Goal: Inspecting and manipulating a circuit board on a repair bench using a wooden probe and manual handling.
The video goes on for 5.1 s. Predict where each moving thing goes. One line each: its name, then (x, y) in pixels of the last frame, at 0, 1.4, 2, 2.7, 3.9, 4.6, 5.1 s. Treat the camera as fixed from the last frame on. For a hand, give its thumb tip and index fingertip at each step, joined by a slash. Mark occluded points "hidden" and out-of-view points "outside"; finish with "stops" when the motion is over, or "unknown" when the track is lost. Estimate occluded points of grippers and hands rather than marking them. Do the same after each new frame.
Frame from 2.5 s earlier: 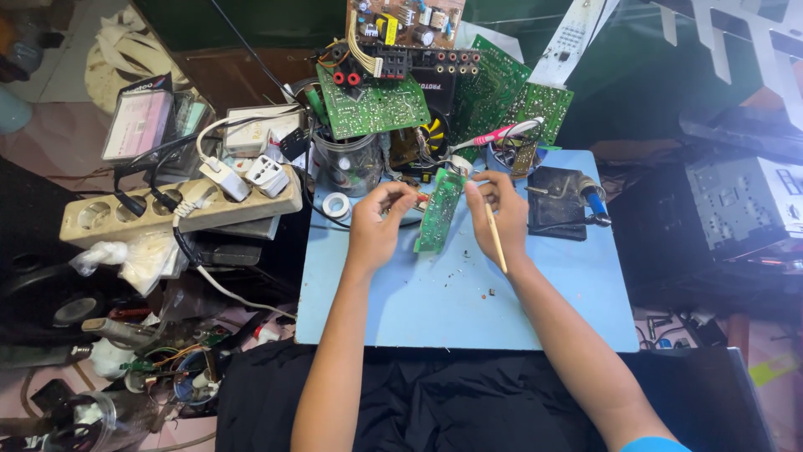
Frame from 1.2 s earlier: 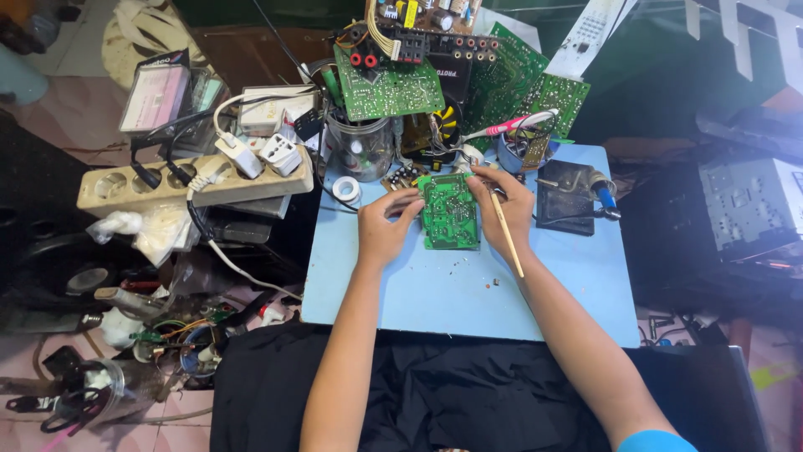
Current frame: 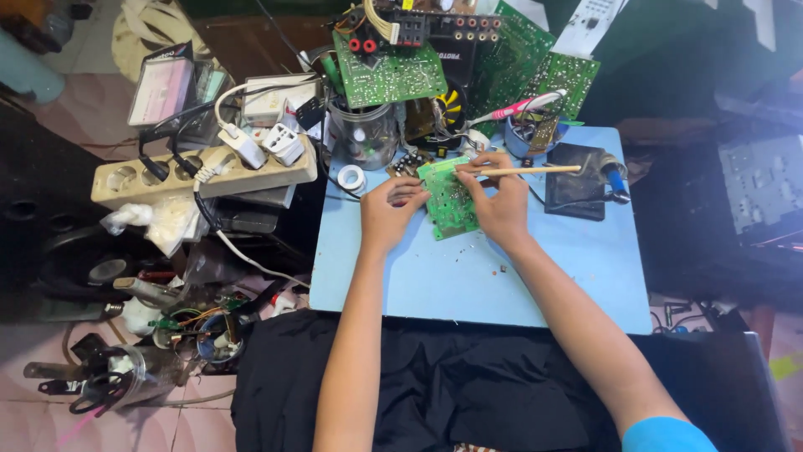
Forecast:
small green circuit board: (450, 198) (439, 189) (440, 189) (439, 185) (443, 189) (449, 199) (447, 198)
thin wooden-handled brush: (518, 171) (501, 173) (508, 168) (492, 202) stops
left hand: (430, 195)/(418, 181) (418, 186)/(412, 172) (417, 188)/(410, 172) (412, 187)/(403, 171) (420, 195)/(410, 174) (424, 198)/(416, 180) (421, 197)/(415, 181)
right hand: (460, 174)/(476, 165) (455, 187)/(466, 165) (463, 179)/(474, 168) (485, 165)/(474, 160) (459, 174)/(466, 170) (467, 169)/(471, 178) (466, 170)/(470, 179)

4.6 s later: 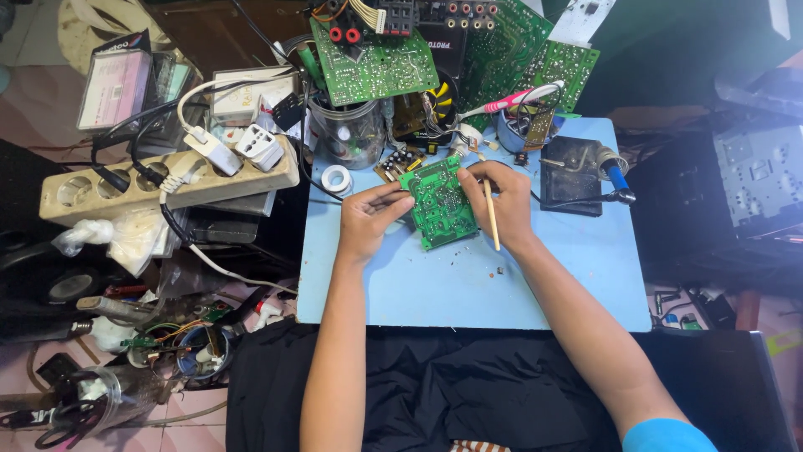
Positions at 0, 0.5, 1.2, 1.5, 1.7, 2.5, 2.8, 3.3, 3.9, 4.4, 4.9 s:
thin wooden-handled brush: (491, 210) (489, 211) (486, 213) (482, 218) (480, 220) (478, 220) (474, 219) (475, 218) (476, 217) (477, 218) (481, 211)
left hand: (415, 202)/(405, 183) (412, 200)/(404, 183) (413, 198)/(407, 186) (412, 191)/(410, 194) (408, 191)/(408, 197) (406, 188)/(411, 188) (418, 197)/(413, 191) stops
right hand: (461, 170)/(465, 180) (459, 171)/(464, 180) (455, 174)/(460, 184) (449, 178)/(452, 187) (449, 180)/(452, 188) (448, 182)/(458, 192) (439, 188)/(458, 197) (438, 188)/(457, 195) (440, 187)/(454, 191) (441, 185)/(452, 188) (449, 179)/(455, 182)

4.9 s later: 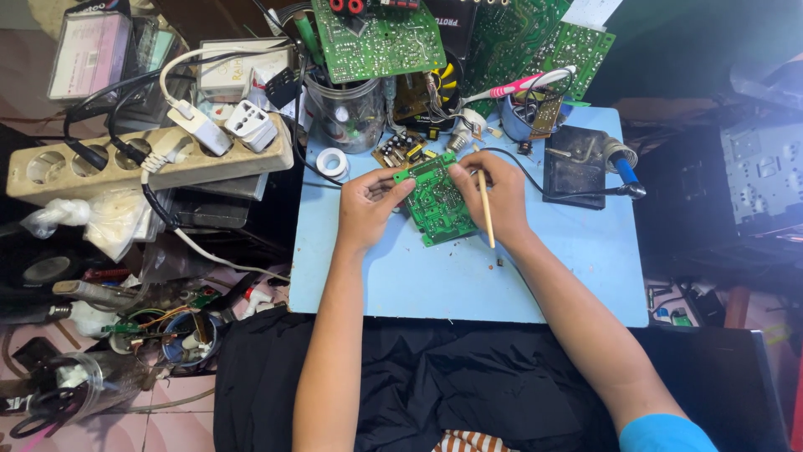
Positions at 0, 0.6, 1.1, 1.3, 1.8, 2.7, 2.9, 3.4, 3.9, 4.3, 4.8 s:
small green circuit board: (438, 198) (437, 197) (437, 199) (437, 200) (436, 192) (421, 179) (424, 182) (421, 178) (427, 147) (419, 140) (414, 139)
thin wooden-handled brush: (484, 201) (499, 201) (535, 181) (532, 174) (539, 173) (496, 171) (499, 171) (496, 178) (518, 188) (517, 189) (505, 203)
left hand: (416, 180)/(408, 169) (416, 181)/(407, 170) (417, 181)/(407, 171) (416, 181)/(407, 168) (413, 179)/(404, 168) (390, 167)/(387, 163) (394, 168)/(391, 164) (392, 169)/(389, 165) (393, 169)/(388, 162) (380, 164)/(377, 160) (376, 164)/(371, 160)
right hand: (452, 166)/(458, 169) (479, 149)/(475, 155) (557, 149)/(493, 184) (571, 142)/(500, 185) (555, 137)/(502, 158) (449, 179)/(459, 165) (458, 169)/(463, 165) (447, 192)/(449, 185) (478, 156)/(482, 157) (483, 149)/(479, 146) (465, 161)/(460, 156)

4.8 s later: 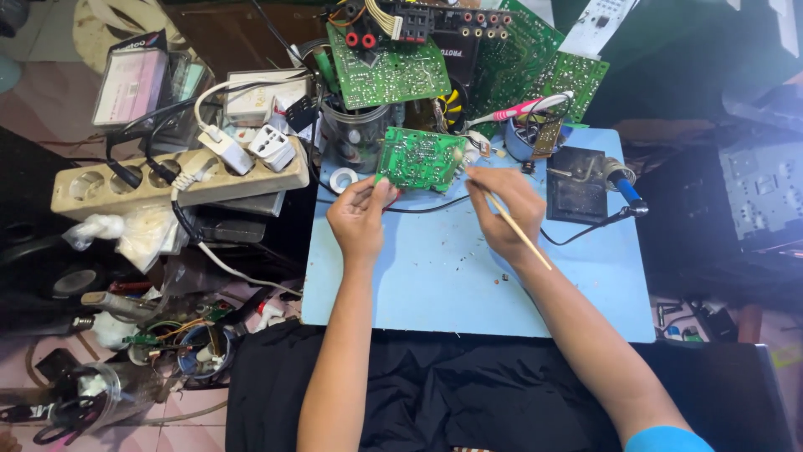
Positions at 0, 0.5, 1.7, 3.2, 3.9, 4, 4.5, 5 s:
thin wooden-handled brush: (508, 218) (484, 224) (485, 222) (483, 227) (490, 223) (487, 220) (486, 224) (498, 233)
right hand: (470, 180)/(464, 175) (448, 199)/(440, 194) (457, 196)/(450, 194) (450, 202)/(445, 201) (458, 196)/(450, 198) (458, 198)/(451, 200) (460, 198)/(448, 203) (474, 198)/(461, 202)

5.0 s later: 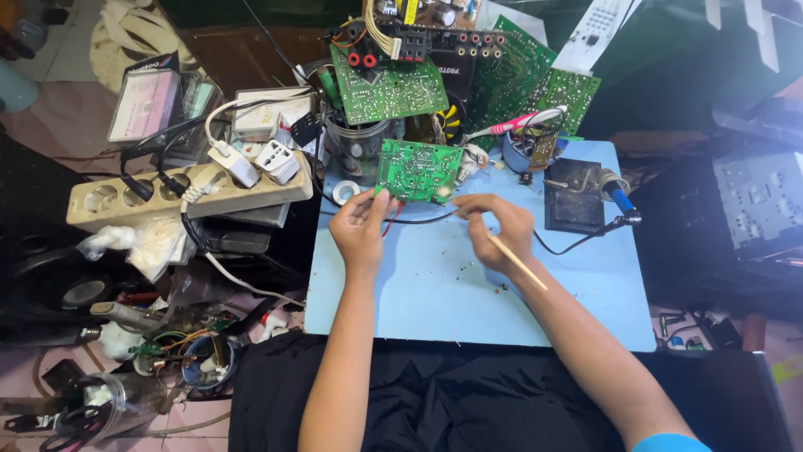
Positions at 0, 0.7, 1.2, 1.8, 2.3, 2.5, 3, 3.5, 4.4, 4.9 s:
small green circuit board: (419, 171) (425, 174) (431, 184) (433, 193) (431, 192) (432, 189) (428, 188) (431, 188) stops
thin wooden-handled brush: (497, 242) (485, 234) (481, 238) (485, 233) (484, 230) (470, 249) (479, 239) (492, 223) (477, 237) (474, 237)
left hand: (385, 194)/(381, 191) (394, 197)/(390, 193) (401, 201)/(397, 197) (405, 205)/(401, 198) (405, 204)/(400, 197) (404, 203)/(399, 196) (401, 203)/(395, 196) (405, 204)/(398, 196) (402, 199)/(398, 192) (407, 200)/(404, 192)
right hand: (472, 208)/(460, 212) (457, 208)/(454, 210) (448, 215)/(447, 217) (454, 208)/(451, 208) (462, 202)/(458, 203) (443, 221)/(439, 226) (448, 217)/(441, 214) (465, 200)/(459, 197) (440, 217)/(441, 210) (440, 220)/(438, 218)

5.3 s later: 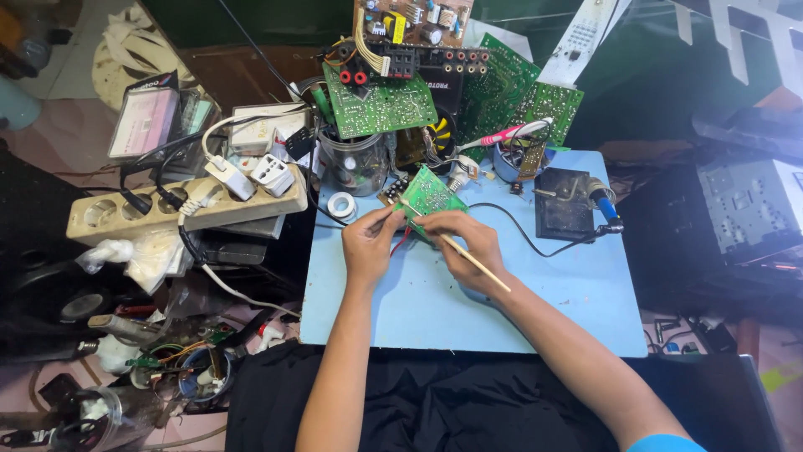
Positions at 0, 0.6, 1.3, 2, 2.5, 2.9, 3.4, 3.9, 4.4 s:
small green circuit board: (429, 203) (426, 209) (425, 208) (423, 207) (417, 202) (416, 200) stops
thin wooden-handled brush: (463, 251) (462, 246) (466, 243) (475, 233) (479, 226) (468, 237) stops
left hand: (400, 212)/(399, 203) (397, 210)/(399, 203) (397, 210)/(400, 203) (393, 209)/(394, 202) (386, 206)/(386, 198) (381, 205)/(382, 198) (376, 204)/(378, 198) stops
right hand: (432, 228)/(425, 227) (437, 228)/(429, 224) (441, 227)/(431, 226) (452, 217)/(442, 213) (452, 210)/(443, 199) (441, 221)/(433, 214) (446, 217)/(437, 212) (445, 219)/(438, 215) (442, 218)/(442, 210)

